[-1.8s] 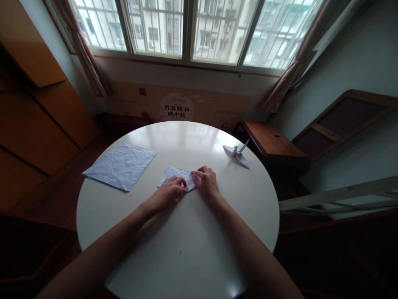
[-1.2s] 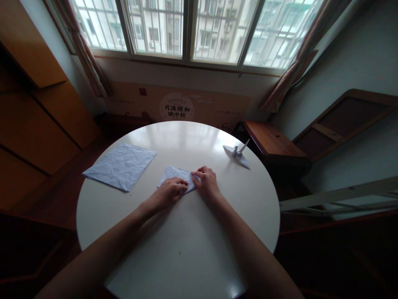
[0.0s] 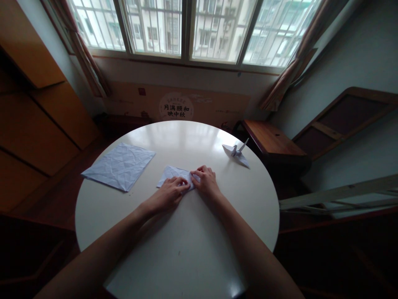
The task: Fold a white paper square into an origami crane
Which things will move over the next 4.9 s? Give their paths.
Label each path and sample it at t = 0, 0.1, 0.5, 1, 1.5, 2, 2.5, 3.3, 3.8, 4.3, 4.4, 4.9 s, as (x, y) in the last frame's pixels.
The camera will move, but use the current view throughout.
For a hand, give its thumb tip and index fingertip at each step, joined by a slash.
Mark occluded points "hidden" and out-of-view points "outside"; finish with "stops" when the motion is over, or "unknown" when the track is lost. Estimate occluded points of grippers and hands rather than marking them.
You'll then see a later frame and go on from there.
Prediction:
folded white origami paper: (179, 177) (179, 177) (182, 177) (179, 174) (178, 175) (178, 174) (177, 173) (176, 171) (181, 179) (187, 184) stops
left hand: (182, 194)/(193, 188) (183, 194)/(193, 188) (184, 194)/(192, 189) (184, 191)/(184, 186) (183, 192)/(186, 185) (183, 190)/(184, 187) (176, 187)/(184, 182) (177, 181)/(181, 182) (172, 167)/(166, 156) (178, 182)/(180, 181) (179, 184)/(183, 183) (184, 195)/(187, 186)
right hand: (192, 177)/(190, 173) (191, 177)/(190, 173) (212, 168)/(204, 160) (210, 170)/(198, 165) (200, 176)/(194, 178) (205, 172)/(201, 168) (197, 183)/(190, 172) (195, 172)/(194, 163) (196, 171)/(199, 155) (198, 176)/(195, 171) stops

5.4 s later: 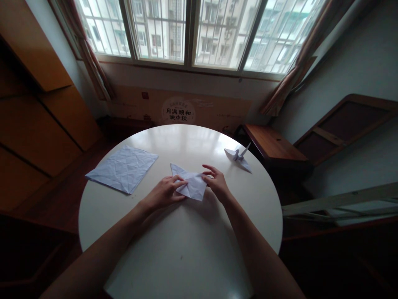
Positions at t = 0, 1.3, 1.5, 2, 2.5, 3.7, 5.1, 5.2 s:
left hand: (185, 198)/(190, 184) (185, 193)/(187, 187) (183, 187)/(184, 187) (186, 195)/(188, 196) (185, 192)/(188, 192) (182, 194)/(192, 193) (185, 195)/(192, 192) (185, 195)/(192, 192)
right hand: (201, 176)/(201, 166) (197, 185)/(191, 174) (196, 182)/(193, 172) (199, 178)/(199, 170) (195, 181)/(196, 175) (194, 183)/(195, 176) (196, 180)/(196, 172) (199, 178)/(198, 173)

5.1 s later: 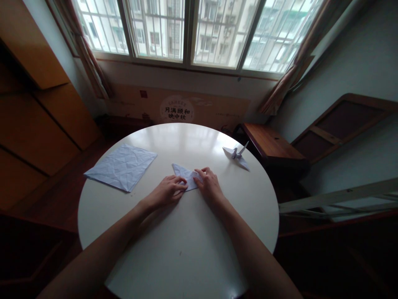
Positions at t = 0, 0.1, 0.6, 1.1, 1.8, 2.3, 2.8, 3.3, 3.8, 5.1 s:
left hand: (184, 193)/(190, 190) (184, 193)/(190, 190) (184, 192)/(189, 191) (184, 192)/(192, 188) (179, 187)/(184, 184) (180, 188)/(184, 182) (179, 188)/(184, 182) (180, 188)/(184, 182) (179, 186)/(185, 182) (182, 188)/(177, 174)
right hand: (195, 178)/(194, 171) (198, 176)/(196, 171) (200, 176)/(197, 175) (199, 176)/(197, 176) (182, 188)/(179, 181) (192, 178)/(192, 181) (203, 173)/(203, 176) (186, 184)/(184, 181) (204, 172)/(204, 169) (187, 187)/(183, 185)

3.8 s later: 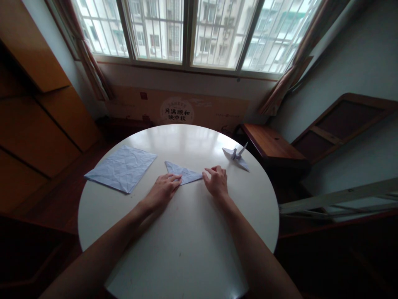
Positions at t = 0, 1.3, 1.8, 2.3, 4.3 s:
folded white origami paper: (184, 174) (179, 178) (179, 179) (177, 179) (184, 181)
left hand: (179, 187)/(185, 183) (182, 189)/(177, 175) (180, 187)/(176, 173) (177, 187)/(175, 172) unknown
right hand: (204, 173)/(204, 170) (187, 188)/(182, 186) (189, 184)/(186, 182) (189, 184)/(186, 183) (187, 184)/(186, 167)

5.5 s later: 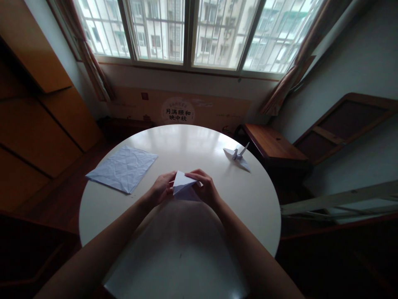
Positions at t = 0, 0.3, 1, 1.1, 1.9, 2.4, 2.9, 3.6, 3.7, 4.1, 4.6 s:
folded white origami paper: (185, 187) (185, 189) (186, 190) (186, 190) (187, 190) (187, 190) (188, 191) (186, 194) (186, 195) (188, 196) (190, 195)
left hand: (180, 172)/(182, 176) (177, 173)/(181, 175) (179, 174)/(181, 176) (179, 174)/(182, 176) (181, 176)/(181, 178) (181, 176)/(181, 178) (180, 176)/(179, 178) (186, 182)/(186, 178) (185, 181)/(185, 179) (186, 182)/(185, 183) (185, 180)/(185, 183)
right hand: (190, 181)/(184, 175) (190, 184)/(183, 178) (189, 183)/(184, 179) (190, 182)/(185, 179) (191, 180)/(185, 177) (192, 182)/(185, 177) (192, 181)/(186, 174) (189, 185)/(182, 178) (189, 185)/(183, 178) (191, 185)/(184, 181) (193, 181)/(189, 182)

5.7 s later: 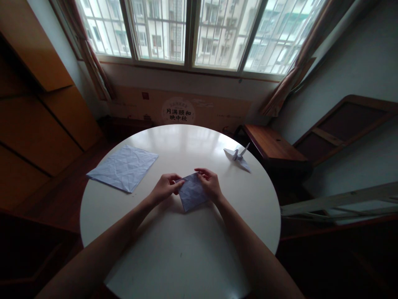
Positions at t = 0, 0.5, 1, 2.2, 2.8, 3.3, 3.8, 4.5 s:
folded white origami paper: (193, 192) (195, 192) (195, 193) (196, 190) (196, 190) (196, 191) (192, 200) (190, 202)
right hand: (197, 174)/(194, 171) (201, 172)/(196, 171) (202, 172)/(197, 169) (204, 170)/(199, 168) (204, 170)/(199, 168) (203, 170)/(198, 169) (192, 178)/(188, 175) (190, 180)/(185, 177)

